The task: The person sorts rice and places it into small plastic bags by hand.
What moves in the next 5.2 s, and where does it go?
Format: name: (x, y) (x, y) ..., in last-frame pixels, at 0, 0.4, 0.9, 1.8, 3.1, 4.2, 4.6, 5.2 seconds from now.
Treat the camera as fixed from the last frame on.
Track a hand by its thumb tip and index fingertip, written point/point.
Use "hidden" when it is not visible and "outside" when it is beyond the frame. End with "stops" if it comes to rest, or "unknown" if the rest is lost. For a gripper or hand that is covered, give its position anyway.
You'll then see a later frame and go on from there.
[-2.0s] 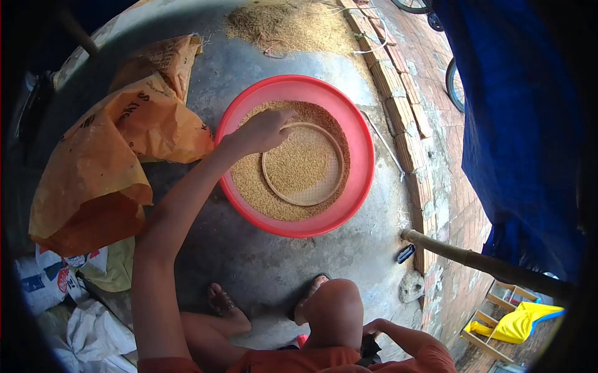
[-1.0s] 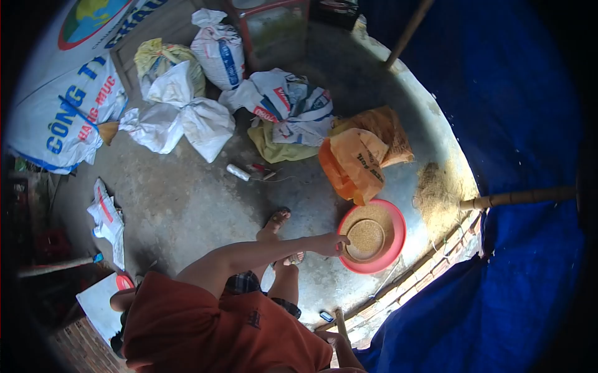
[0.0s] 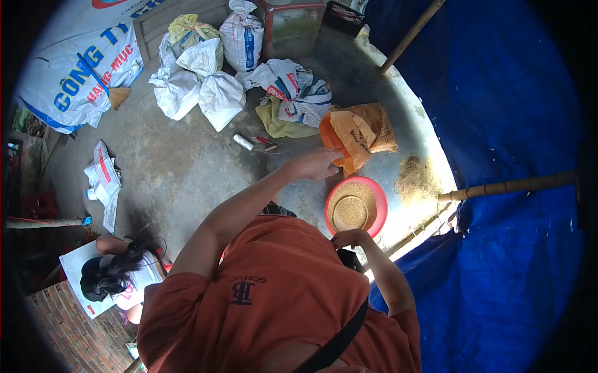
white sack with green and red print: (295, 91) (295, 91) (295, 91) (295, 91) (294, 79) (307, 74) (310, 78) (312, 81)
left hand: (335, 172)/(340, 157) (321, 135)/(324, 128) (277, 79)/(276, 76) (304, 72)/(303, 70) (272, 59)/(268, 65) (299, 72)/(300, 73) (309, 42)/(309, 41) (303, 70)/(298, 67)
right hand: (332, 250)/(332, 250) (307, 143)/(307, 142) (301, 96)/(296, 96) (313, 70)/(310, 69) (313, 51)/(309, 51) (311, 60)/(302, 68) (302, 95)/(300, 96) (320, 72)/(306, 78)

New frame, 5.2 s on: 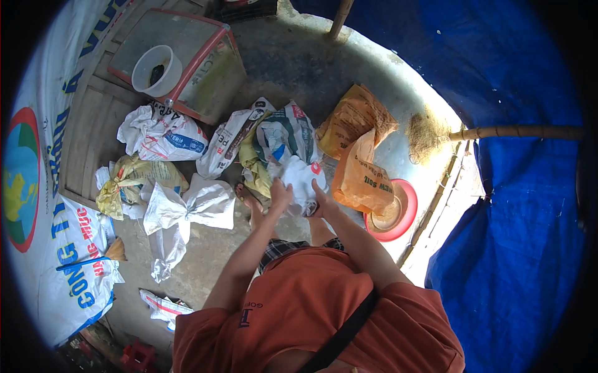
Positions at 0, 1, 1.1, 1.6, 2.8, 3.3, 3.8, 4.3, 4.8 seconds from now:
white sack with green and red print: (292, 154) (291, 155) (289, 154) (296, 158) (301, 72) (287, 76) stops
left hand: (290, 186)/(280, 181) (284, 188)/(283, 192) (281, 183)/(279, 188) (301, 160)/(286, 167) (270, 73)/(259, 64) (265, 173)/(262, 171) (253, 200)/(256, 199) (230, 185)/(232, 184) (187, 184)/(188, 183)
right hand: (314, 180)/(301, 191) (292, 196)/(295, 201) (291, 195)/(293, 194) (314, 173)/(309, 175) (311, 96)/(323, 84) (258, 195)/(260, 191) (278, 194)/(269, 193) (240, 190)/(234, 189) (197, 201)/(193, 199)

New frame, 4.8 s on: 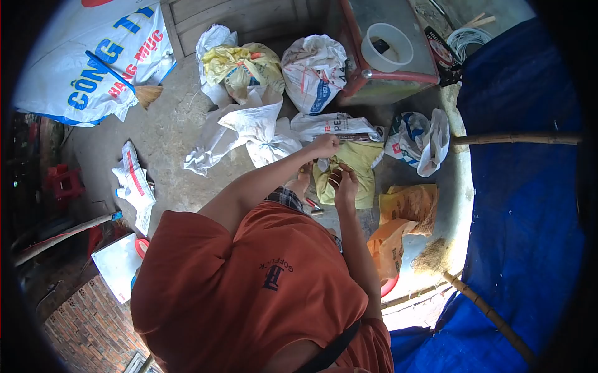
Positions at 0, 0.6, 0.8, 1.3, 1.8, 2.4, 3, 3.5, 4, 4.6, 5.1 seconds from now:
long plain white woven sack: (213, 143) (213, 143) (213, 143) (213, 143) (213, 143) (207, 133) (190, 135) (167, 136) (165, 131) (174, 156) (211, 186)
left hand: (338, 147)/(336, 145) (309, 194)/(310, 192) (293, 215)/(294, 210) (246, 222)/(247, 208) (230, 198)/(229, 180) (190, 150)/(188, 138) (178, 144)/(182, 148) (133, 122)/(136, 125) (134, 128)/(136, 132) (130, 157)/(131, 160) (194, 215)/(196, 214)
right hand: (343, 170)/(341, 165) (315, 211)/(314, 204) (292, 235)/(292, 228) (254, 248)/(253, 242) (234, 227)/(233, 220) (211, 173)/(211, 167) (198, 154)/(205, 154) (171, 148)/(172, 146) (177, 145)/(178, 142) (147, 174)/(155, 147) (204, 209)/(217, 199)

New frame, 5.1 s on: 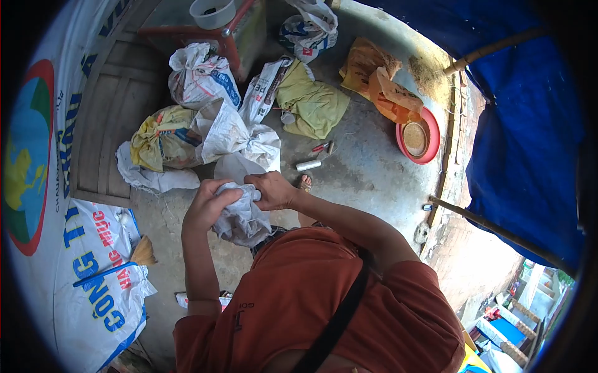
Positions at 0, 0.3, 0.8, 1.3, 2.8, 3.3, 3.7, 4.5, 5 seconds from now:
long plain white woven sack: (239, 198) (259, 155) (318, 77) (352, 34) (326, 63) stops
plain white woven sack: (239, 136) (239, 136) (239, 136) (239, 136) (247, 137) (248, 172) (259, 187) (256, 181) (232, 195)
left hand: (238, 191)/(242, 194) (293, 102)/(297, 107) outside outside (231, 127)/(219, 125) (275, 198)/(271, 207) (276, 199)/(277, 198) (247, 184)/(248, 188) (205, 216)/(208, 210)
right hand: (250, 205)/(249, 185) (287, 138)/(288, 122) (373, 7)/outside outside (280, 180)/(279, 180) (276, 170)/(281, 178) (279, 206)/(279, 208) (252, 188)/(253, 192) (212, 220)/(222, 213)

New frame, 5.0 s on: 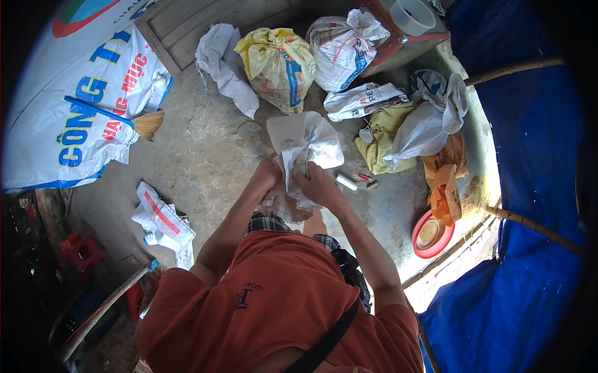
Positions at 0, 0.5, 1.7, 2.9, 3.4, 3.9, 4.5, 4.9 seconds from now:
plain white woven sack: (301, 159) (270, 142) (289, 112) stops
left hand: (290, 162)/(293, 159) (256, 152)/(241, 139) (389, 172)/(389, 164) (410, 124)/(406, 124) (411, 134)/(406, 134) (433, 105)/(430, 105) (477, 114)/(470, 96) (484, 125)/(481, 119)
right hand: (299, 174)/(308, 175) (286, 160)/(292, 150) (375, 185)/(369, 182) (424, 158)/(420, 153) (418, 163)/(415, 157) (443, 128)/(440, 123) (506, 129)/(493, 115) (486, 145)/(483, 139)

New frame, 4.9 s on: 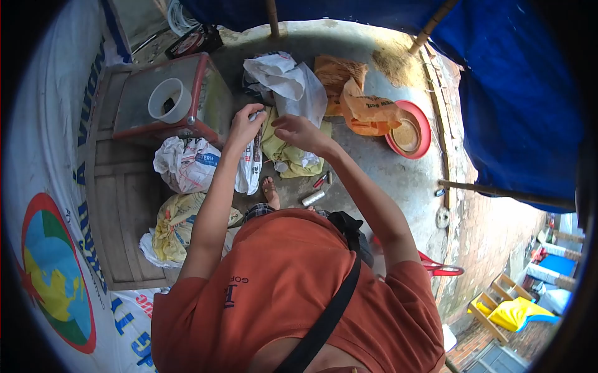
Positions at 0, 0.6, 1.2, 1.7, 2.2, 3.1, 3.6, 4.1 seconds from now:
left hand: (264, 113)/(261, 107) (264, 123)/(263, 117) (290, 168)/(297, 157) unknown
right hand: (280, 132)/(276, 126) (360, 238)/(351, 240) (367, 246)/(362, 246) unknown

